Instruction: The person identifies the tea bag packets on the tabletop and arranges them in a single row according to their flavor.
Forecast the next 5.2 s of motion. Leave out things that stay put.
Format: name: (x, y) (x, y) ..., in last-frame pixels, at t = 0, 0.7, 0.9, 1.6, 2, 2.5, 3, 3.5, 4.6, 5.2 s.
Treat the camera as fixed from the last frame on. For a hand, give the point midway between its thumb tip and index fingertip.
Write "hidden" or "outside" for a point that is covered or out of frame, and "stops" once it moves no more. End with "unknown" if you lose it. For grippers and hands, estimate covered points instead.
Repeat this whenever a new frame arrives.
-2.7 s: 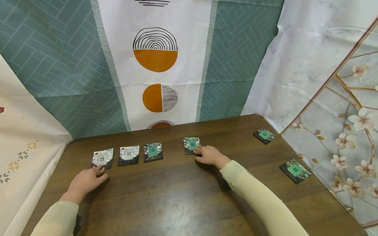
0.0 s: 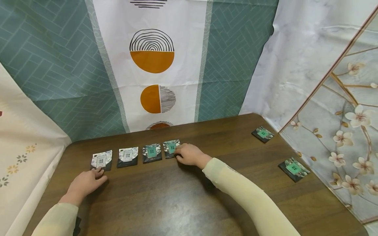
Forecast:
light green and black tea packet: (294, 169) (294, 169) (294, 169) (294, 169) (294, 169) (294, 169) (294, 168) (288, 165) (242, 148) (224, 143)
right hand: (174, 155) (205, 160) (218, 161) (250, 166) (263, 172) (283, 177) (288, 176) (283, 176) (241, 158) (224, 153)

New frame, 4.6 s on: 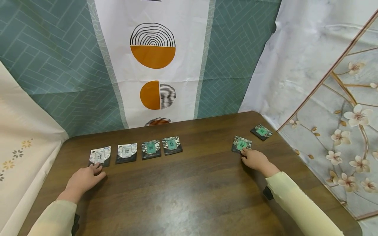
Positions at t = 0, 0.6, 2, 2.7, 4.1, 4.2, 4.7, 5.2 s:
light green and black tea packet: (242, 146) (223, 141) (196, 140) stops
right hand: (240, 155) (223, 150) (198, 148) (195, 149) (252, 137) stops

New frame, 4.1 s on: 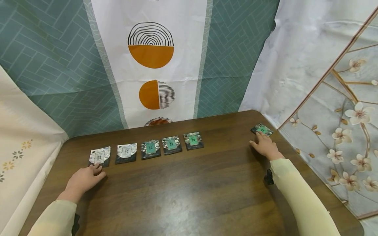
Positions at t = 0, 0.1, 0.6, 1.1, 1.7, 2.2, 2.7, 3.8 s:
dark green and black tea packet: (262, 130) (262, 130) (261, 131) (261, 130) (250, 130) (239, 132) (229, 134) (213, 137)
right hand: (252, 136) (253, 136) (255, 135) (254, 135) (245, 137) (236, 140) (228, 142) (213, 144)

